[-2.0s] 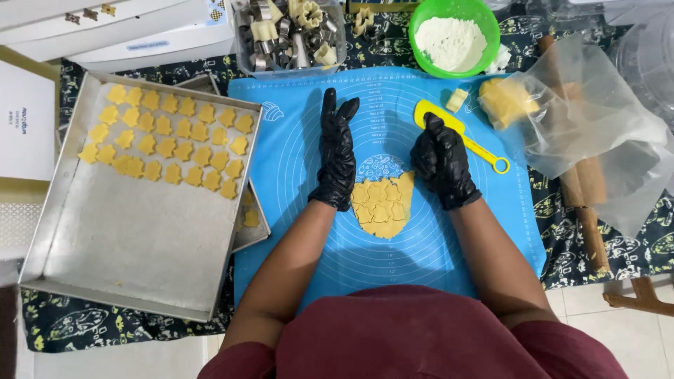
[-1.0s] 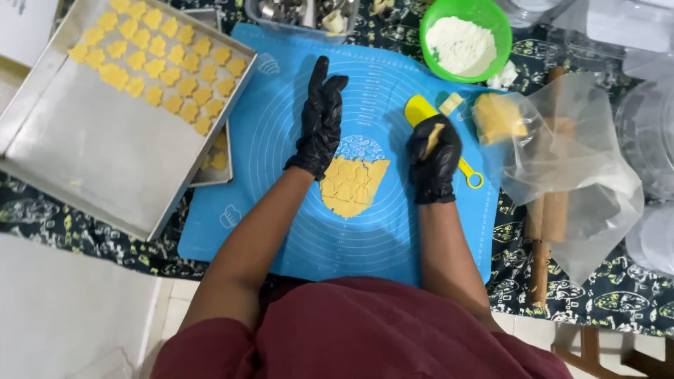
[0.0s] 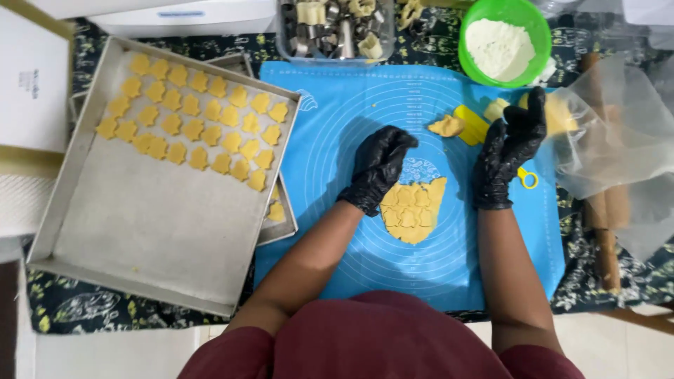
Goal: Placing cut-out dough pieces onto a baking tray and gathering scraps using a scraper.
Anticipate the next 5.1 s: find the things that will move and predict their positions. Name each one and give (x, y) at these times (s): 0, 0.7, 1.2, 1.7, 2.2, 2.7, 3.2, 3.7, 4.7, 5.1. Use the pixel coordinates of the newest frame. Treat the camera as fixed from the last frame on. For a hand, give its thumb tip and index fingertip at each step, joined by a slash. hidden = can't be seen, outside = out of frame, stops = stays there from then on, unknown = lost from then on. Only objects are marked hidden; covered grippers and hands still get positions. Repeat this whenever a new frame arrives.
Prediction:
yellow plastic scraper: (493, 144) (493, 144) (493, 144) (493, 144) (493, 144) (483, 153) (469, 196) (459, 205) (493, 181) (454, 165)
left hand: (415, 140)/(416, 138) (391, 144)/(393, 149) (367, 127)/(366, 117) (367, 110)/(364, 114) (437, 140)/(437, 128) (406, 175)/(405, 144) (430, 213)/(415, 152) (417, 192)/(413, 156) (413, 192)/(410, 151) (414, 189)/(408, 147)
right hand: (504, 110)/(554, 103) (495, 134)/(526, 124) (437, 160)/(443, 147) (431, 139)/(432, 139) (441, 123)/(441, 128) (483, 173)/(494, 151) (465, 214)/(475, 199) (467, 222)/(469, 202) (501, 203)/(504, 186) (461, 182)/(466, 176)

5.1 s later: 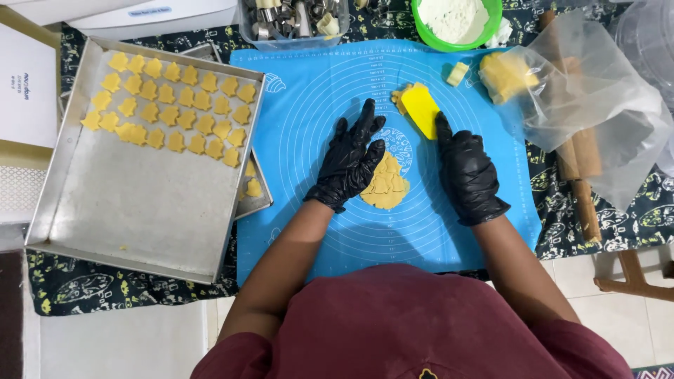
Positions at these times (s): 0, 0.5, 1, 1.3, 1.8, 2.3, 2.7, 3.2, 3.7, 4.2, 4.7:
yellow plastic scraper: (431, 123) (435, 153) (433, 166) (434, 163) (422, 145) (430, 116) (433, 111) (425, 121) (403, 140) (418, 158) (417, 158)
cut-out dough piece: hidden hidden (393, 168) (396, 166) (379, 144) (277, 137) (231, 177) (231, 181) stops
left hand: (386, 144)/(375, 104) (374, 137)/(372, 99) (380, 143)/(368, 101) (379, 134)/(351, 87) (375, 135)/(363, 119) (298, 150)/(269, 107) (226, 178)/(197, 147) (226, 175)/(206, 151) (342, 159)/(315, 122) (361, 161)/(317, 122) (325, 142)/(318, 124)
right hand: (438, 137)/(444, 132) (442, 185)/(446, 159) (436, 186)/(438, 168) (450, 174)/(449, 167) (435, 171)/(439, 154) (439, 149)/(447, 125) (437, 146)/(445, 120) (437, 149)/(444, 128) (418, 154)/(420, 145) (438, 162)/(437, 154) (431, 161)/(425, 154)

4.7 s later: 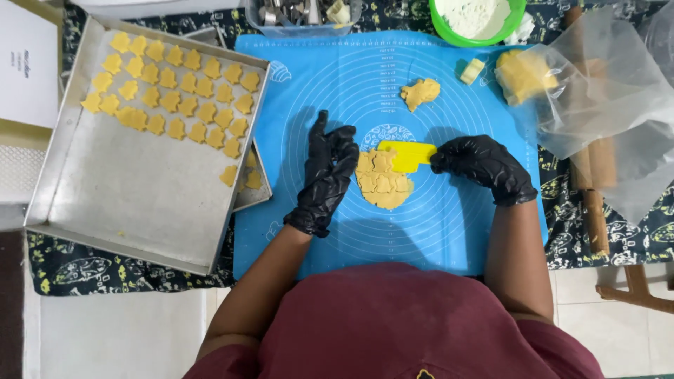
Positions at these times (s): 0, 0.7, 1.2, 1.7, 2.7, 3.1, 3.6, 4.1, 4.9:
yellow plastic scraper: (422, 155) (428, 144) (430, 131) (473, 90) (446, 109) (454, 102) (436, 112) (394, 131) (394, 145)
cut-out dough piece: (384, 161) (391, 145) (387, 132) (296, 141) (214, 161) stops
left hand: (327, 134)/(321, 115) (371, 150)/(342, 109) (375, 126)/(359, 105) (278, 141)/(266, 106) (212, 167)/(194, 141) (208, 158)/(169, 124) (337, 153)/(300, 110) (348, 150)/(316, 115) (351, 151)/(319, 118)
right hand: (436, 159)/(431, 151) (443, 153)/(438, 144) (444, 145)/(442, 136) (472, 113)/(485, 108) (457, 127)/(462, 117) (464, 120)/(469, 101) (446, 133)/(445, 129) (402, 153)/(408, 138) (410, 154)/(412, 141)

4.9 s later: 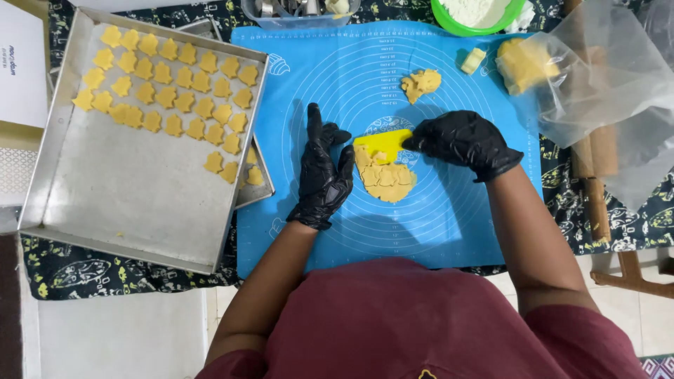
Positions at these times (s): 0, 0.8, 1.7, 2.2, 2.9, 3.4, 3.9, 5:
yellow plastic scraper: (396, 141) (408, 118) (469, 84) (442, 102) (444, 100) (472, 87) (469, 91) (463, 103)
cut-out dough piece: (364, 157) (368, 118) (359, 142) (182, 154) (194, 152) (194, 155) stops
left hand: (355, 147)/(323, 114) (354, 139)/(335, 116) (349, 148)/(333, 122) (185, 162)/(130, 140) (189, 159)/(148, 138) (188, 137)/(116, 118) (457, 97)/(433, 51) (447, 92)/(455, 46)
right hand: (413, 150)/(414, 136) (418, 131)/(425, 137) (468, 109)/(479, 101) (449, 110)/(460, 117) (457, 119)/(461, 123) (478, 108)/(479, 99) (470, 106)/(477, 100) (467, 112)/(465, 123)

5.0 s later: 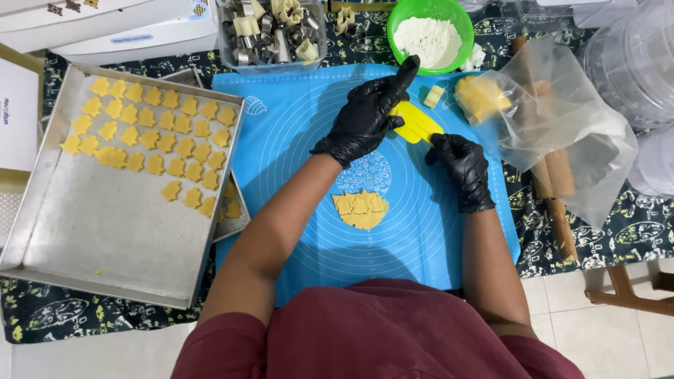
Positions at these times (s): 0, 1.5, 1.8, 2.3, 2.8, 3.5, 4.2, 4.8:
yellow plastic scraper: (427, 128) (467, 111) stops
lump of dough scraps: hidden (403, 117) (407, 120) (369, 84) (374, 74) (383, 67) (373, 68) (414, 133)
left hand: (411, 119)/(412, 79) (417, 134)/(415, 96) (414, 127)/(410, 116) (369, 59)/(376, 55) (395, 73)/(381, 67) (391, 73)/(390, 57) (388, 76)/(384, 66) (416, 130)/(422, 118)
right hand: (430, 137)/(431, 147) (473, 130)/(472, 124) (463, 139)/(466, 128) (474, 128)/(467, 124) (474, 132)/(470, 124) (475, 128)/(468, 125) (456, 134)/(465, 125) (459, 133)/(466, 127)

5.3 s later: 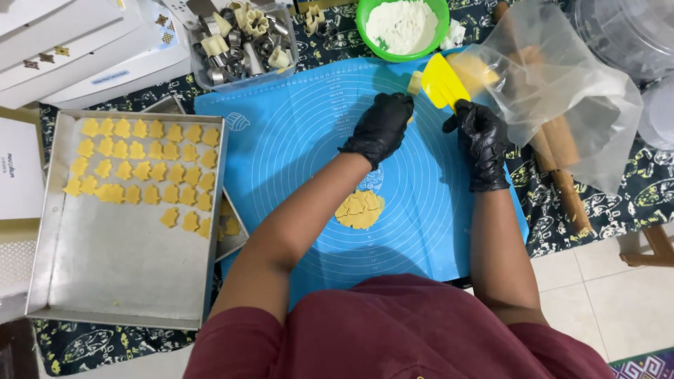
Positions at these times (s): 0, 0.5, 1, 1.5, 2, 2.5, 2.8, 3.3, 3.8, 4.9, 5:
yellow plastic scraper: (455, 93) (456, 90) (427, 119) (424, 125) (424, 125) (424, 125) (424, 119) (433, 133) (386, 181) (407, 177) (405, 176)
lump of dough scraps: (409, 118) (425, 152) (338, 148) (369, 154) (399, 159) (371, 141) (361, 134) stops
cut-out dough piece: hidden hidden (370, 198) (370, 198) (370, 198) (370, 198) (370, 198) (370, 198) (370, 198) (373, 173) (370, 171)
left hand: (409, 118)/(411, 107) (433, 138)/(425, 151) (323, 124)/(348, 121) (322, 145)/(338, 125) (313, 156)/(304, 128) (302, 152)/(308, 123) (300, 147)/(308, 122) (312, 156)/(303, 126) (306, 155)/(305, 130) (359, 175)/(342, 141) (357, 173)/(343, 142)
right hand: (453, 110)/(456, 108) (453, 112)/(463, 103) (444, 109)/(445, 102) (340, 170)/(351, 121) (395, 116)/(389, 141) (366, 138)/(377, 109) (434, 130)/(440, 101) (444, 155)/(445, 138) (416, 202)/(421, 178) (411, 197)/(416, 179) (411, 198)/(418, 179)

